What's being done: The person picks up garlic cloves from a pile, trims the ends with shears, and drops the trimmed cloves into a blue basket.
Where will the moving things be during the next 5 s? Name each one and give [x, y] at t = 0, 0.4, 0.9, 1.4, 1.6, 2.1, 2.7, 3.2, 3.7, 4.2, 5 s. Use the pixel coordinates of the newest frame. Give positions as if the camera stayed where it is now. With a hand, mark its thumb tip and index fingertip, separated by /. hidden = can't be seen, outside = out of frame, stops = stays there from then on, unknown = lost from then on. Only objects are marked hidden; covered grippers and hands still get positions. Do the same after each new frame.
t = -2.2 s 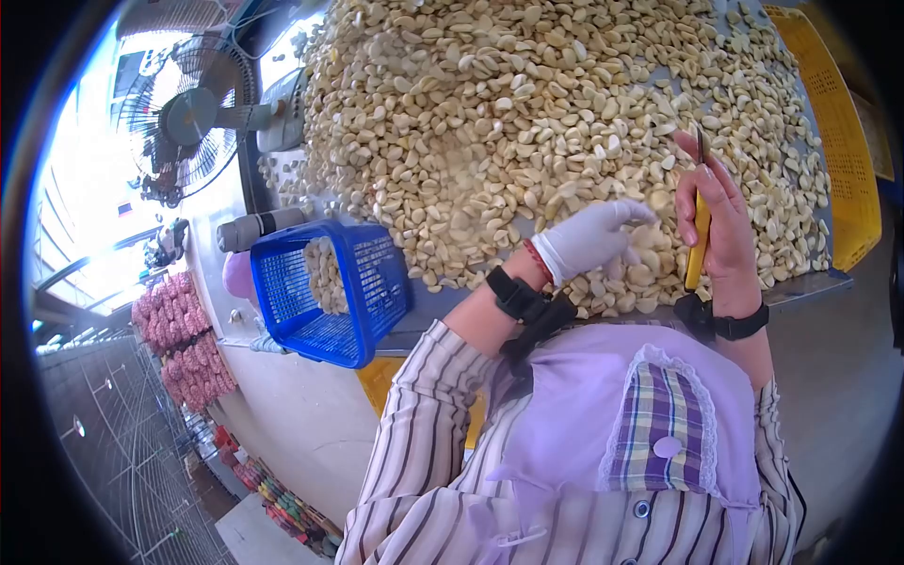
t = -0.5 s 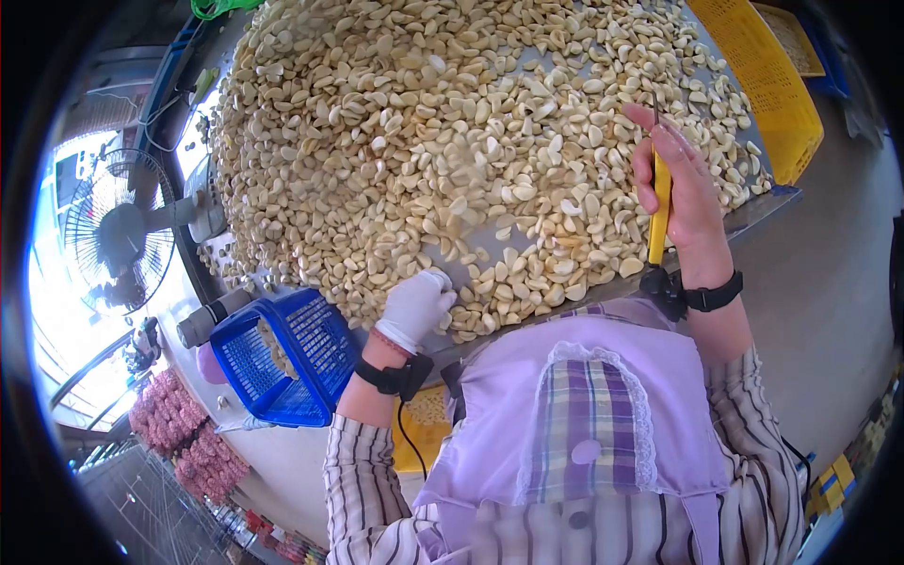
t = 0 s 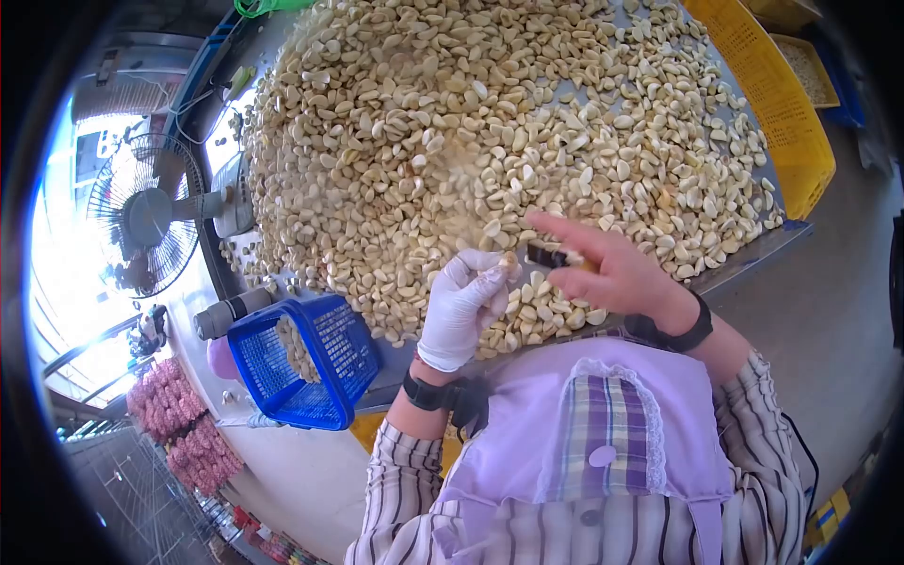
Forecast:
yellow-handled cutter: [572, 261] [566, 254] [626, 230] [627, 233] [603, 240] [560, 243] [614, 225] [633, 203] [642, 206] [623, 214] [560, 223]
garlic clove: [508, 263] [473, 295] [449, 248] hidden hidden hidden hidden hidden hidden hidden hidden
garlic clove: hidden hidden hidden hidden [506, 239] [517, 254] hidden hidden hidden hidden hidden
left hand: [495, 268]/[500, 269] [455, 300]/[471, 284] [451, 258]/[463, 241] [505, 252]/[500, 236] [501, 246]/[506, 236] [502, 261]/[504, 245] [506, 162]/[497, 153] [385, 162]/[402, 164] [395, 146]/[404, 148] [427, 140]/[414, 146] [509, 205]/[505, 187]
right hand: [558, 281]/[534, 221] [541, 282]/[513, 241] [609, 184]/[588, 159] [610, 183]/[589, 160] [584, 212]/[565, 182] [546, 255]/[521, 210] [594, 172]/[572, 152] [626, 148]/[602, 137] [639, 153]/[613, 143] [615, 158]/[589, 150] [539, 236]/[529, 172]

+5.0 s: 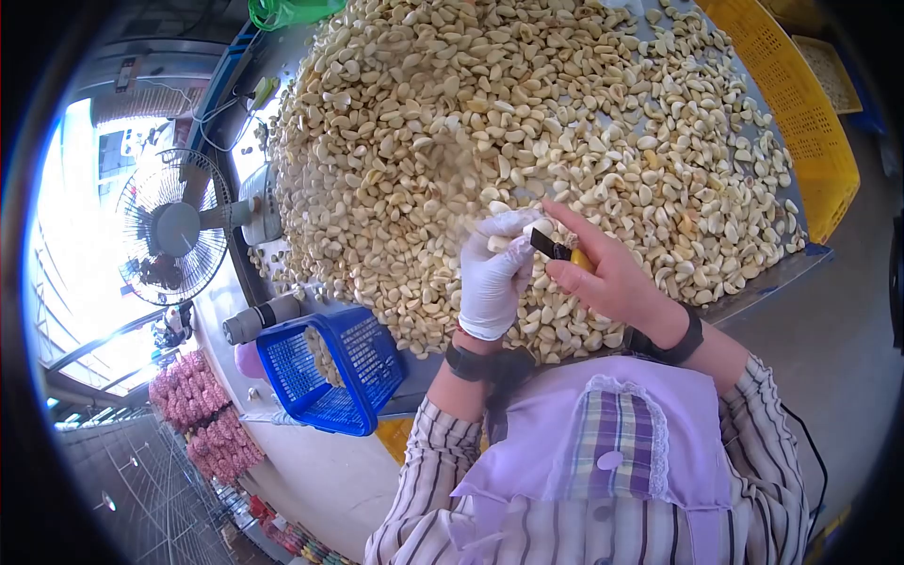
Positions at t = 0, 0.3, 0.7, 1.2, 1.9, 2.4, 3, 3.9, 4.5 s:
yellow-handled cutter: [576, 258] [574, 261] [584, 278] [620, 240] [609, 253] [631, 242] [624, 246] [596, 283] [599, 277]
garlic clove: [538, 229] [539, 237] [529, 258] hidden hidden hidden hidden hidden hidden
left hand: [527, 240]/[523, 221] [530, 248]/[532, 235] [515, 268]/[506, 246] [287, 342]/[248, 342] [389, 314]/[394, 301] [516, 303]/[532, 281] [468, 297]/[460, 294] [347, 319]/[354, 303] [443, 320]/[446, 317]
right hand: [555, 271]/[547, 206] [558, 266]/[538, 220] [562, 247]/[537, 216] [617, 178]/[578, 186] [596, 193]/[565, 198] [631, 179]/[602, 158] [621, 187]/[589, 176] [570, 237]/[549, 223] [577, 223]/[554, 215]

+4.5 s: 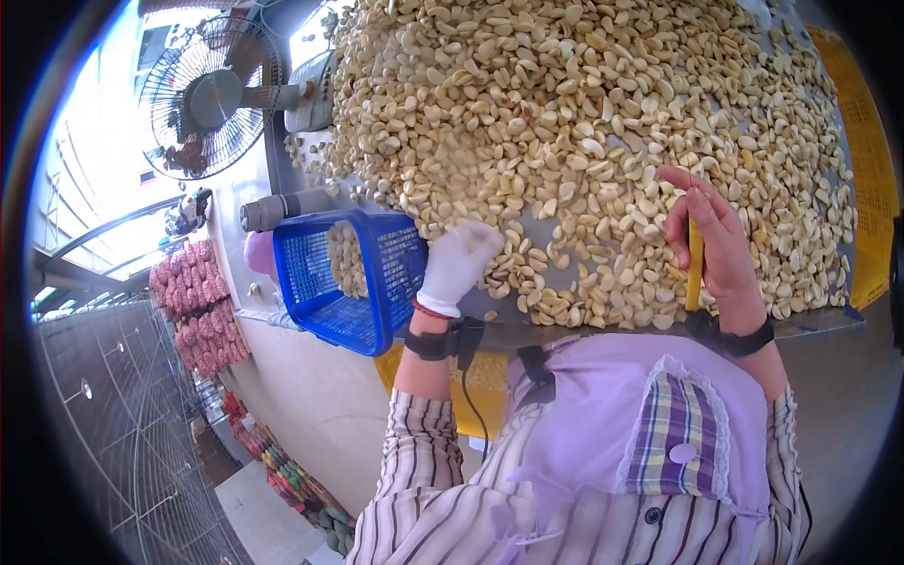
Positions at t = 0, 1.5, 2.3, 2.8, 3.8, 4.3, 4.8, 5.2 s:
yellow-handled cutter: [695, 251] [674, 253] [681, 247] [682, 249] [670, 238] [632, 246] [670, 249] [655, 247]
handful of garlic cloves: hidden hidden [464, 227] [490, 214] [538, 190] [558, 233] [300, 255] hidden
left hand: [502, 249]/[504, 247] [523, 214]/[512, 210] [441, 195]/[474, 193] [529, 185]/[532, 198] [528, 174]/[545, 161] [587, 239]/[580, 217] [292, 255]/[292, 244] [454, 152]/[446, 160]
right hand: [693, 189]/[664, 173] [660, 198]/[637, 181] [674, 188]/[648, 175] [674, 194]/[650, 181] [656, 199]/[639, 174] [609, 257]/[592, 202] [656, 204]/[637, 170] [643, 199]/[624, 175]

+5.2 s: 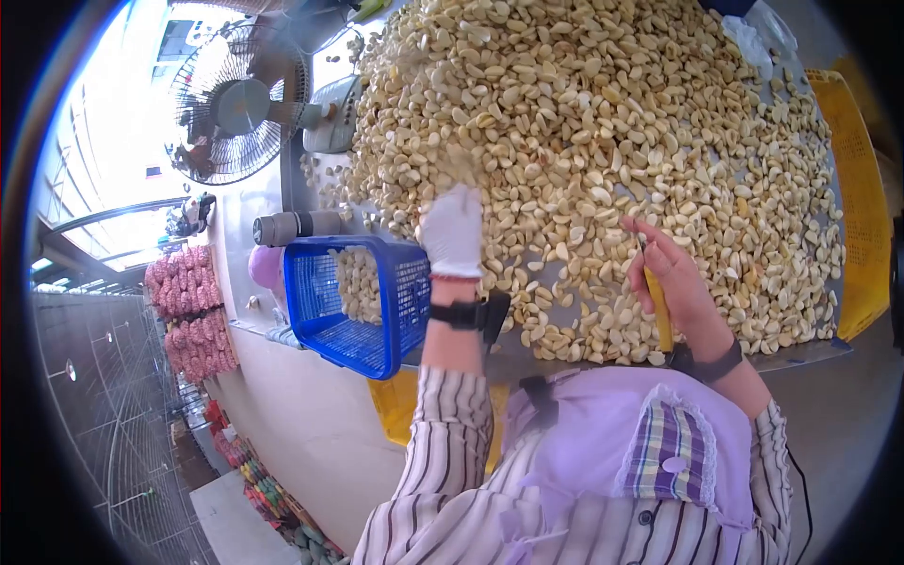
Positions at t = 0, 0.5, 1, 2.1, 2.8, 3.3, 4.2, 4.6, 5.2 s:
yellow-handled cutter: [654, 288] [639, 304] [651, 282] [650, 285] [693, 287] [674, 270] [678, 278] [685, 286] [714, 280]
garlic clove: hidden hidden hidden hidden hidden [656, 221] [647, 218] [635, 241] hidden
left hand: [475, 191]/[466, 198] [511, 210]/[514, 193] [524, 176]/[516, 163] [612, 235]/[612, 224] [621, 172]/[612, 159] [640, 229]/[647, 223] [637, 220]/[645, 206] [637, 243]/[652, 227] [644, 156]/[641, 148]
right hand: [646, 246]/[629, 223] [616, 273]/[609, 238] [638, 247]/[633, 214] [634, 266]/[631, 217] [698, 234]/[685, 207] [652, 259]/[666, 204] [655, 275]/[663, 208] [677, 243]/[668, 207] [723, 228]/[706, 205]

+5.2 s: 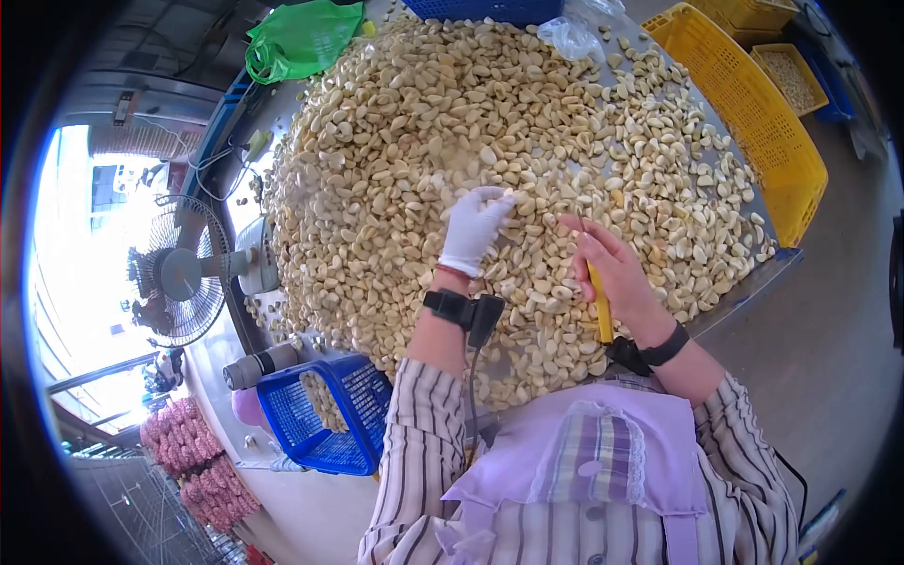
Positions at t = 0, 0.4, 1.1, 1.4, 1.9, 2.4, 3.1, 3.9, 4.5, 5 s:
yellow-handled cutter: [597, 285] [561, 284] [579, 297] [589, 285] [580, 289] [593, 285] [568, 302] [560, 298] [578, 293] [571, 288]
garlic clove: hidden [522, 259] [498, 263] hidden hidden hidden hidden hidden hidden hidden
left hand: [503, 204]/[499, 198] [512, 267]/[516, 245] [484, 269]/[501, 256] [366, 181]/[372, 178] [446, 234]/[452, 228] [388, 223]/[395, 215] [427, 226]/[415, 218] [514, 288]/[508, 279] [404, 183]/[430, 166] [483, 231]/[490, 216]
right hand: [583, 238]/[565, 224] [540, 287]/[529, 239] [555, 267]/[536, 240] [571, 247]/[551, 223] [556, 249]/[537, 230] [577, 238]/[559, 223] [546, 269]/[527, 252] [536, 298]/[514, 263] [555, 258]/[533, 243] [549, 267]/[534, 239]

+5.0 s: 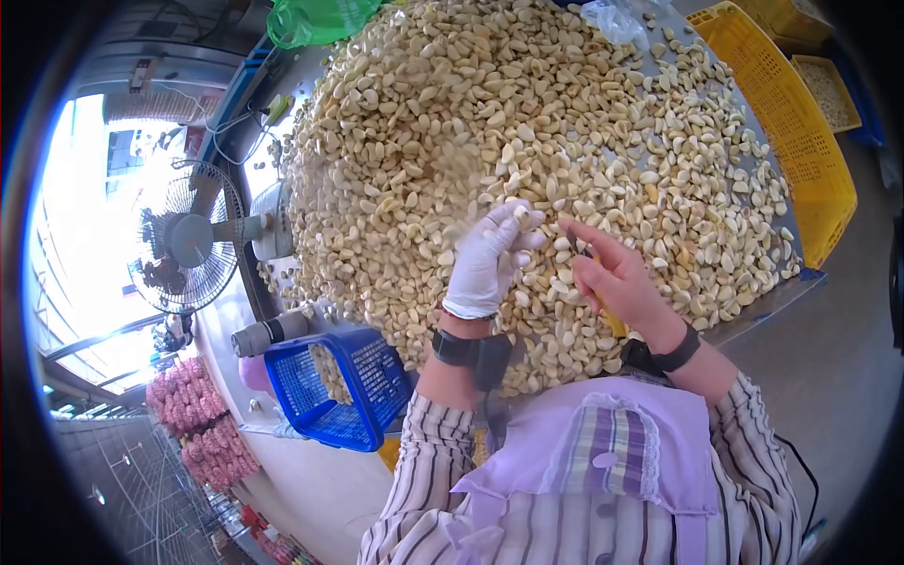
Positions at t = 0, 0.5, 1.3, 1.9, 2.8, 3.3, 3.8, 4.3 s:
yellow-handled cutter: [599, 285] [591, 276] [612, 284] [600, 289] [592, 286] [610, 282] [579, 293] [586, 308]
garlic clove: [523, 215] [554, 262] hidden hidden hidden hidden hidden hidden
garlic clove: hidden hidden hidden hidden hidden [525, 254] [531, 273] [483, 276]
left hand: [512, 216]/[520, 199] [543, 258]/[547, 259] [447, 191]/[468, 186] [465, 160]/[453, 162] [551, 262]/[539, 249] [538, 259]/[537, 244] [540, 277]/[525, 263] [478, 280]/[489, 265]
right hand: [579, 262]/[565, 229] [570, 287]/[559, 235] [592, 252]/[570, 224] [579, 256]/[562, 235] [567, 275]/[553, 233] [591, 240]/[574, 218] [556, 299]/[540, 249] [561, 289]/[539, 261]

